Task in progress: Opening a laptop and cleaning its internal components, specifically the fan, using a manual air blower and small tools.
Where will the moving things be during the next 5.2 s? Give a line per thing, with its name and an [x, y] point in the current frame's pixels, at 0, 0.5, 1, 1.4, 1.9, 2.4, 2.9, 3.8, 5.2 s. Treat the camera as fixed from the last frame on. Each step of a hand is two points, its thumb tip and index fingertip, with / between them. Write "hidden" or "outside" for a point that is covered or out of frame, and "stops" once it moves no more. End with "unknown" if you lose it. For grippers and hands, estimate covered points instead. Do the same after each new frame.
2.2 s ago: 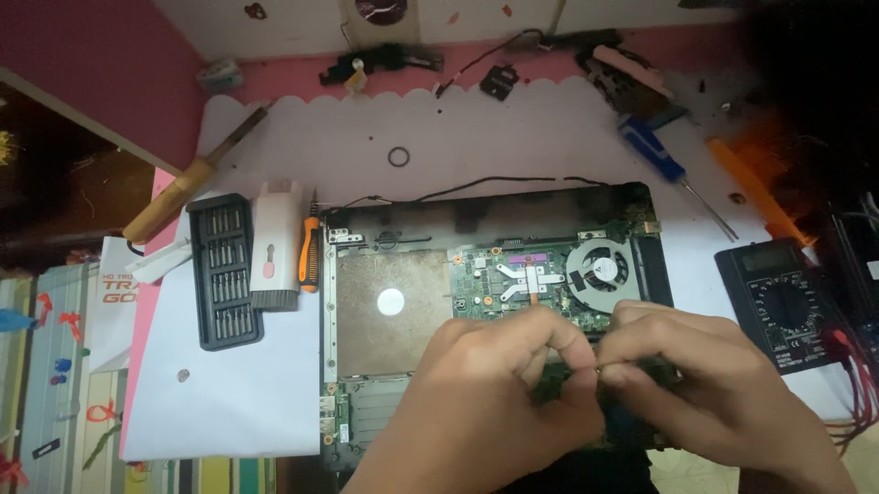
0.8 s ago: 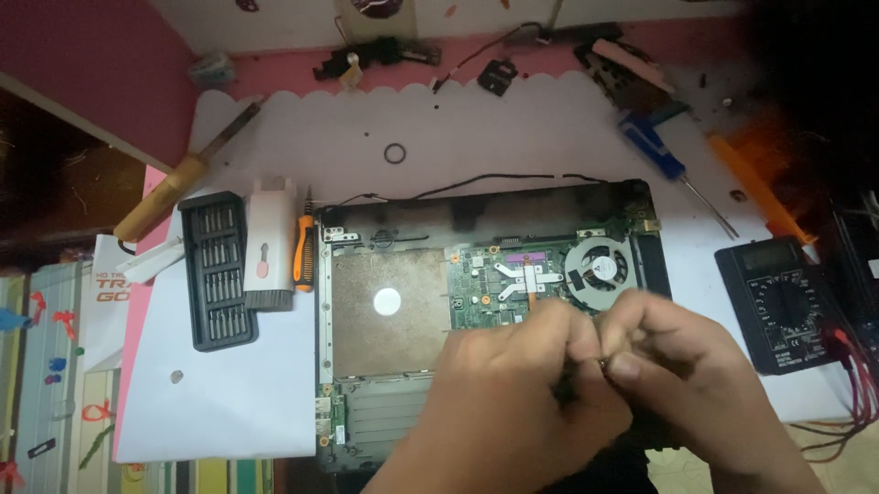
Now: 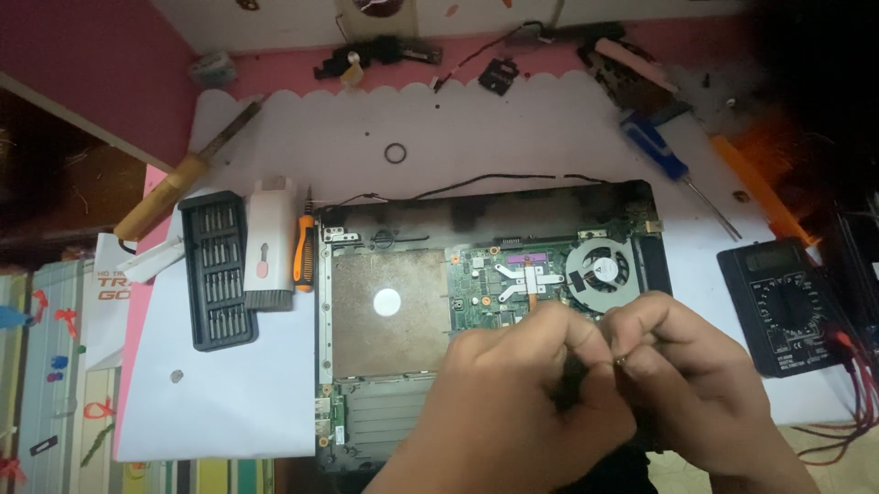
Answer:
tiny metal screw: [618, 361] [624, 365] [624, 374] [611, 368] [595, 360] [622, 356] [620, 351] [605, 344] [596, 363]
left hand: [592, 383]/[590, 377] [599, 375]/[599, 365] [601, 386]/[596, 386] [596, 384]/[562, 401] [585, 376]/[547, 389] [596, 382]/[586, 382] [594, 391]/[587, 372] [617, 364]/[571, 364] [574, 367]/[553, 360]
right hand: [632, 349]/[621, 360] [632, 355]/[622, 365] [621, 351]/[621, 374] [609, 349]/[605, 377] [599, 342]/[599, 363] [624, 325]/[627, 360] [624, 330]/[621, 356] [608, 325]/[601, 352] [593, 341]/[591, 364]

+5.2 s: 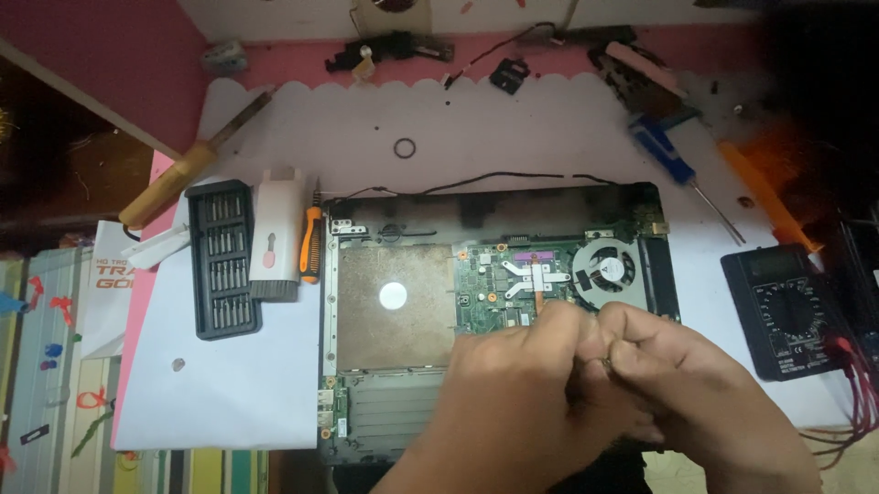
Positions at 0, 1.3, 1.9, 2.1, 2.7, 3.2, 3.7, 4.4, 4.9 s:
tiny metal screw: [607, 364] [614, 362] [597, 363] [585, 358] [604, 362] hidden hidden hidden hidden
left hand: [587, 367]/[566, 360] [604, 370]/[579, 371] [580, 373]/[572, 370] [571, 379]/[562, 379] [587, 379]/[578, 384] [615, 392]/[610, 375] [589, 399]/[575, 410] [611, 390]/[600, 398] [613, 392]/[619, 386]
right hand: [604, 342]/[601, 366] [612, 345]/[613, 372] [599, 352]/[610, 371] [615, 348]/[606, 328] [625, 360]/[616, 363] [632, 361]/[622, 368] [610, 379]/[621, 393] [627, 349]/[636, 365] [634, 353]/[635, 368]

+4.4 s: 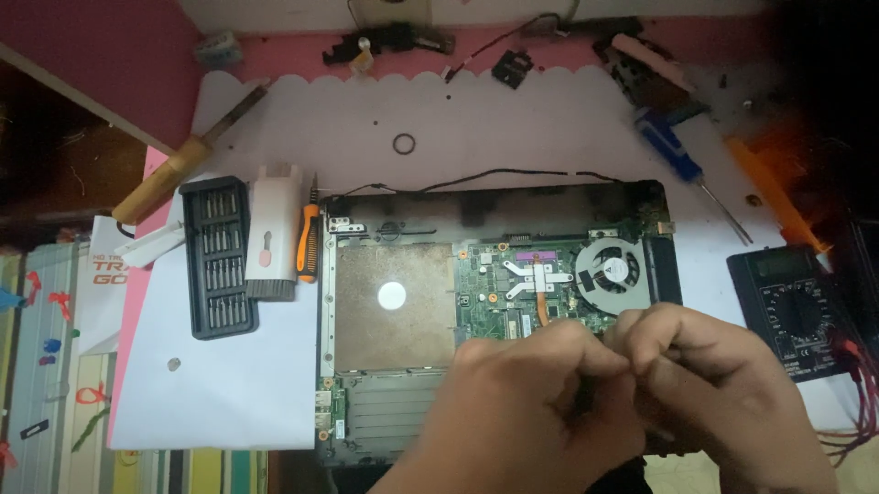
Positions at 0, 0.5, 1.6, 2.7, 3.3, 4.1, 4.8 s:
left hand: [616, 397]/[604, 406] [618, 401]/[624, 393] [630, 390]/[617, 404] [644, 417]/[661, 376] [602, 410]/[576, 428] [558, 423]/[558, 433] [600, 415]/[602, 387]
right hand: [631, 351]/[640, 368] [639, 356]/[639, 372] [650, 361]/[652, 376] [646, 364]/[650, 390] [622, 368]/[619, 384] [618, 379]/[621, 401] [621, 375]/[618, 388]

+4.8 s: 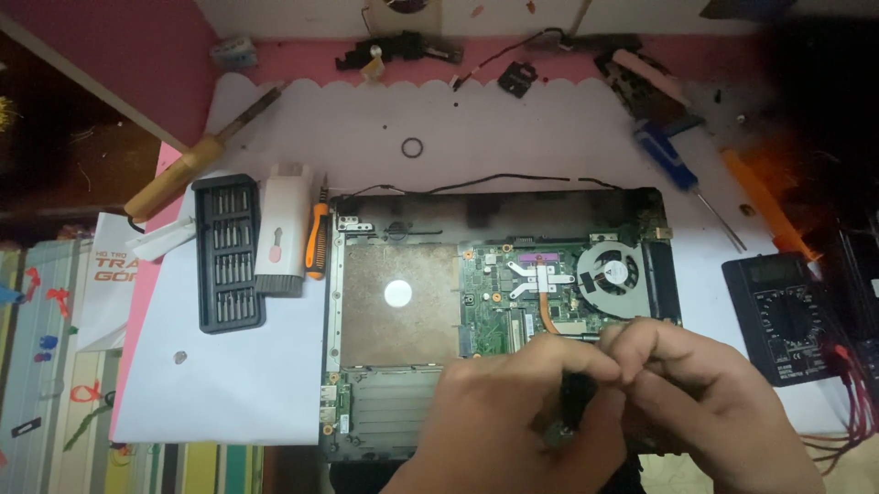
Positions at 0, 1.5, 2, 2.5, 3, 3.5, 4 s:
silver precision screwdriver: [588, 338] [588, 338] [588, 338] [588, 338] [603, 340] [611, 333] [638, 284]
left hand: [609, 402]/[610, 375] [421, 80]/[417, 167] [387, 119]/[386, 106] [398, 119]/[402, 140] [394, 123]/[403, 132] [433, 115]/[401, 140] [403, 132]/[407, 141]
right hand: [625, 370]/[622, 383] [708, 393]/[684, 428] [717, 431]/[715, 422] [679, 395]/[675, 401] [650, 361]/[643, 318] [662, 354]/[659, 329] [709, 307]/[678, 276]

